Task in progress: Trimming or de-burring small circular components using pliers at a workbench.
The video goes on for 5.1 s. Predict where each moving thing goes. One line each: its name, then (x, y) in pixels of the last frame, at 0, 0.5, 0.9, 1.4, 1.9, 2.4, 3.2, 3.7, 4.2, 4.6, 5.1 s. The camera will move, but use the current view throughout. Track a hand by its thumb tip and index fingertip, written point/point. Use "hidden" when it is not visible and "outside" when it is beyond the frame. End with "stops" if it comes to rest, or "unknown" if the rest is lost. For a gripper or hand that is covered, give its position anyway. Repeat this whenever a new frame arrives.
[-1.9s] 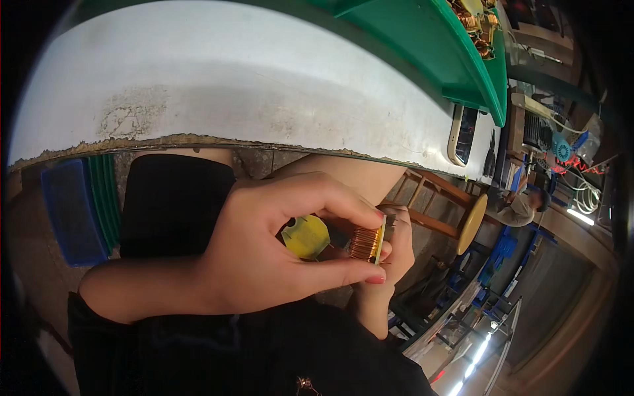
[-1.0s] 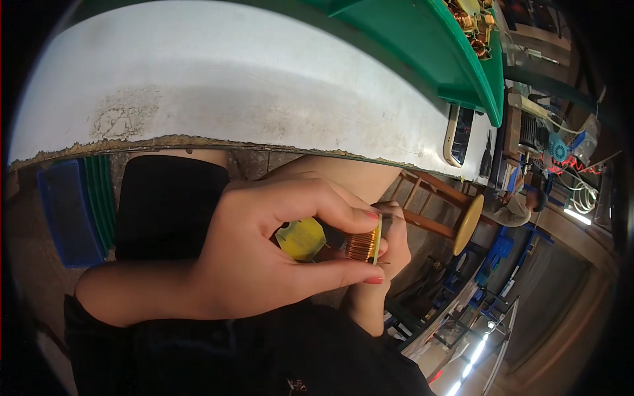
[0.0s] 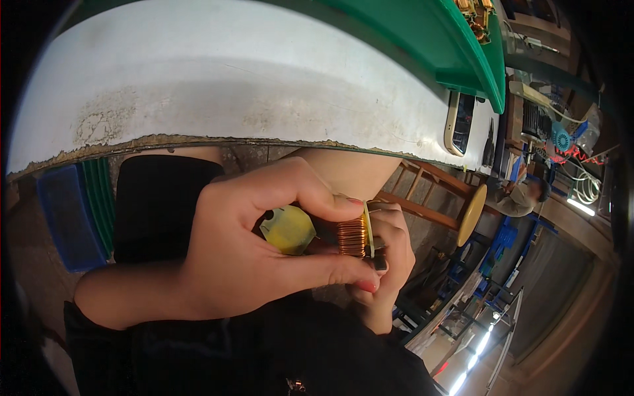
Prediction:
green-handled pliers: (378, 259) (378, 263) (383, 261) (383, 277) (425, 275) (395, 261) (376, 281) (373, 258) (392, 225) (390, 210) (378, 198)
copper coil with yellow base: (356, 235) (356, 242) (362, 244) (365, 259) (383, 278) (382, 293) (360, 264) (346, 232) hidden hidden hidden
copper coil with yellow base: (288, 230) (289, 239) (293, 245) (294, 257) hidden hidden (292, 266) (284, 233) hidden hidden hidden
left hand: (346, 284)/(352, 221) (347, 289)/(349, 231) (354, 287)/(356, 233) (354, 292)/(355, 248) (365, 303)/(372, 274) (363, 310)/(371, 287) (353, 303)/(353, 255) (336, 274)/(340, 221) unknown
right hand: (366, 260)/(355, 226) (363, 263)/(356, 233) (367, 273)/(362, 238) (368, 280)/(360, 244) (412, 288)/(385, 245) (374, 273)/(366, 229) (369, 281)/(356, 248) (378, 263)/(361, 238) (422, 230)/(381, 218) (404, 211)/(362, 209) (386, 208)/(355, 207)

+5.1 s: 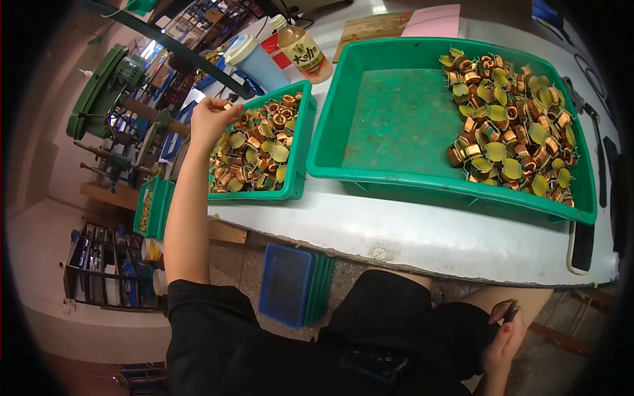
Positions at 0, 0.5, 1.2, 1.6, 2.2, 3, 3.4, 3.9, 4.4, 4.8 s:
green-handled pliers: (509, 314) (494, 321) (487, 323) (495, 332) (474, 314) (472, 317) (473, 316) (503, 311) (486, 317) (481, 318)
copper coil with yellow base: (457, 155) (457, 155) (439, 135) (423, 203) (444, 304) (450, 315) (453, 313) (461, 300) (463, 308) (463, 315)
left hand: (236, 104)/(227, 107) (299, 88)/(291, 87) (439, 151)/(435, 123) (419, 222)/(431, 175) (434, 325)/(443, 283) (438, 337)/(452, 301) (441, 333)/(451, 301) (451, 314)/(464, 286) (450, 301)/(474, 291) (454, 308)/(475, 296)
right hand: (510, 320)/(496, 321) (488, 323)/(486, 316) (482, 329)/(481, 319) (496, 341)/(484, 327) (459, 324)/(472, 310) (458, 322)/(473, 318) (462, 319)/(477, 320) (481, 319)/(490, 312) (472, 319)/(483, 311) (466, 322)/(482, 309)

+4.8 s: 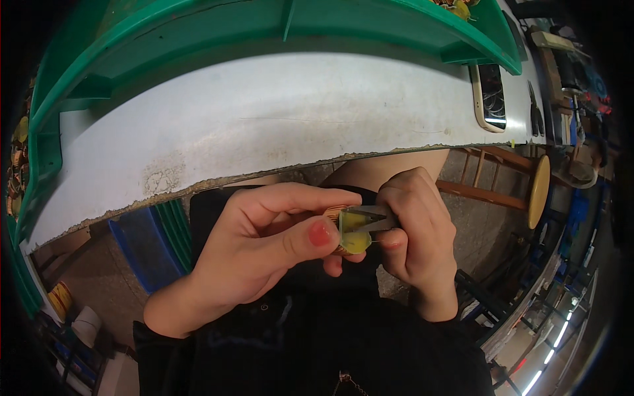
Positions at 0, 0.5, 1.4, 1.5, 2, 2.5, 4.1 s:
green-handled pliers: (380, 218) (371, 202) (402, 227) (402, 228) (391, 229) (387, 230) (403, 216)
copper coil with yellow base: (350, 232) (344, 213) (345, 209) (347, 207) (351, 220) (353, 224) (363, 228)
left hand: (328, 230)/(357, 192) (350, 257)/(350, 189) (346, 255)/(337, 176) (349, 256)/(341, 180) (346, 267)/(340, 194) (347, 273)/(346, 203) (352, 221)/(379, 210)
right hand: (359, 233)/(374, 202) (352, 220)/(374, 206) (386, 230)/(391, 207) (382, 239)/(392, 212) (370, 242)/(388, 208) (362, 247)/(381, 209) (400, 231)/(409, 218)

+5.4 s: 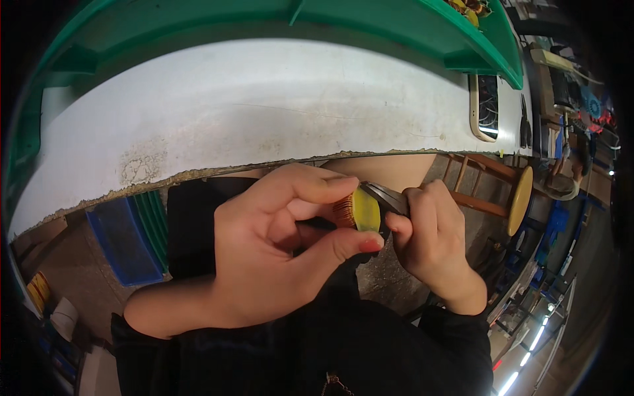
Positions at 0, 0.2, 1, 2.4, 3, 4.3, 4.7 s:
green-handled pliers: (393, 202) (394, 203) (406, 206) (372, 181) (391, 222) (400, 234) (387, 228)
copper coil with yellow base: (359, 211) (360, 211) (361, 223) (364, 196) (361, 205) (373, 211) (372, 210)
left hand: (353, 251)/(350, 180) (352, 250)/(349, 182) (352, 277)/(347, 201) (357, 224)/(353, 181) (353, 254)/(339, 184) (366, 255)/(358, 199) (359, 253)/(354, 201)
right hand: (379, 214)/(401, 206) (386, 217)/(399, 209) (389, 218)/(395, 203) (376, 199)/(384, 198) (390, 238)/(394, 220) (389, 245)/(394, 229) (379, 244)/(390, 232)

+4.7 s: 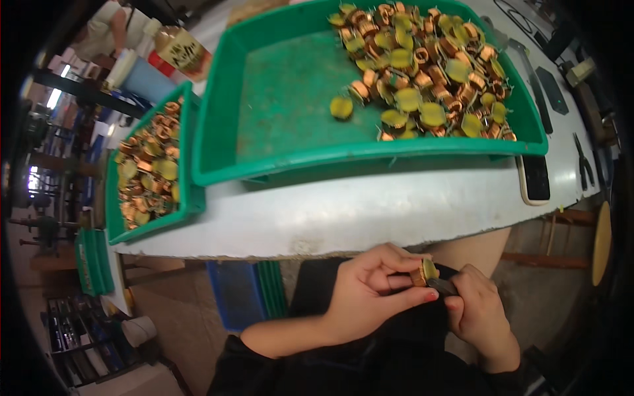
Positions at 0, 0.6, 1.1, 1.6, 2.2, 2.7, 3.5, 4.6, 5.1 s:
green-handled pliers: (445, 287) (463, 272) (434, 275) (423, 270) (427, 284) (467, 297) (444, 293) (455, 288) (490, 270)
copper coil with yellow base: (425, 272) (286, 104) (284, 103) (298, 110) (341, 193) (381, 281) (382, 287) (389, 295) (398, 282)
copper coil with yellow base: (342, 107) (342, 107) (342, 107) (339, 106) (309, 145) (411, 287) (418, 295) (429, 296) (426, 283)
left hand: (419, 301)/(411, 266) (325, 105)/(313, 92) (309, 112)/(300, 104) (322, 120)/(325, 92) (227, 138)/(296, 93) (401, 323)/(406, 267) (404, 334)/(406, 285) (419, 327)/(417, 287) (423, 308)/(421, 270)
right hand: (437, 298)/(448, 290) (464, 281)/(454, 280) (439, 287)/(440, 278) (431, 281)/(434, 274) (433, 297)/(432, 287) (467, 309)/(447, 297) (439, 307)/(446, 291) (442, 293)/(458, 283) (466, 289)/(468, 282)

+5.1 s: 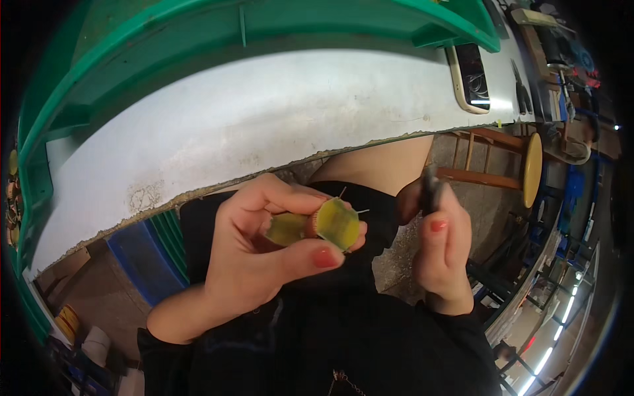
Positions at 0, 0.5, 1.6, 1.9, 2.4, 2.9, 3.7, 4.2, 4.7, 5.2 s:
green-handled pliers: (430, 194) (379, 218) (379, 210) (395, 202) (387, 231) (386, 238) (390, 220) (422, 230) (408, 229) (394, 227)
copper coil with yellow base: (286, 229) (295, 225) (294, 233) (289, 223) (294, 230) (294, 235) (317, 230) (304, 229) (300, 238) (299, 239)
copper coil with yellow base: (335, 224) (353, 235) (349, 221) (345, 210) (350, 222) (352, 230) (367, 214) (355, 243) (362, 248) (360, 249)
left hand: (339, 264)/(322, 204) (324, 240)/(343, 204) (352, 251)/(335, 201) (350, 241)/(331, 191) (351, 256)/(334, 205) (355, 264)/(342, 218) (361, 248)/(359, 217) (328, 264)/(353, 195) (344, 249)/(355, 209) (340, 246)/(349, 214)
right hand: (398, 221)/(399, 211) (369, 230)/(377, 208) (364, 215)/(382, 200) (378, 217)/(388, 201) (368, 240)/(380, 215) (366, 248)/(379, 217) (394, 236)/(403, 215) (431, 230)/(418, 266) unknown

